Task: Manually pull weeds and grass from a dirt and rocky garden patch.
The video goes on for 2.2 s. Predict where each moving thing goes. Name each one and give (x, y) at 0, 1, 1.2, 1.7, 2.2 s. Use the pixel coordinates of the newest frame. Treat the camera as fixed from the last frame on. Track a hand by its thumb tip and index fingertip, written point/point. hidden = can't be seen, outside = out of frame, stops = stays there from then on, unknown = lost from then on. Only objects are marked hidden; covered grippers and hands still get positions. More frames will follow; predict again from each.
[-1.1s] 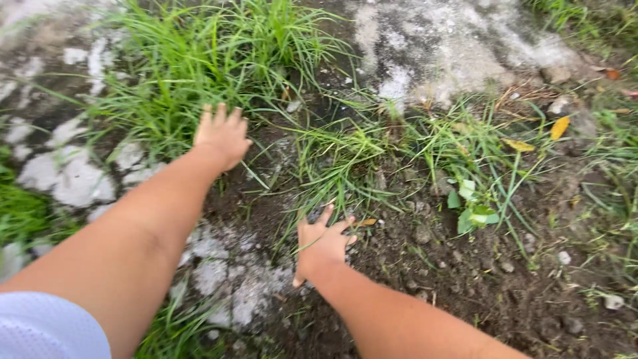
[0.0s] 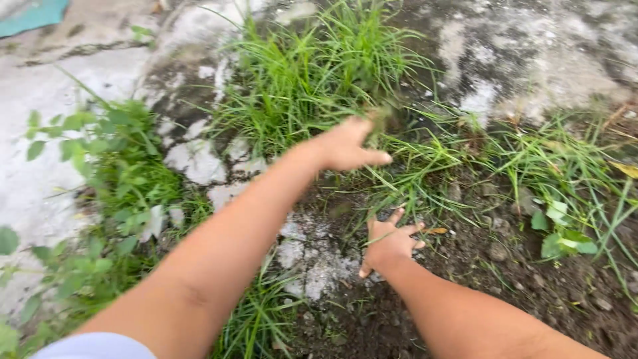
bunch of loose pulled grass: (419, 172) (419, 172) (419, 147) (539, 156) (508, 194)
left hand: (384, 155)/(376, 114) (294, 202)/(286, 203) (293, 205)/(286, 202) (317, 223)/(286, 204) (297, 249)/(276, 224)
right hand: (360, 275)/(371, 206) (329, 228)/(311, 194) (380, 208)/(357, 178) (539, 171)/(529, 144) (476, 145)/(474, 123)

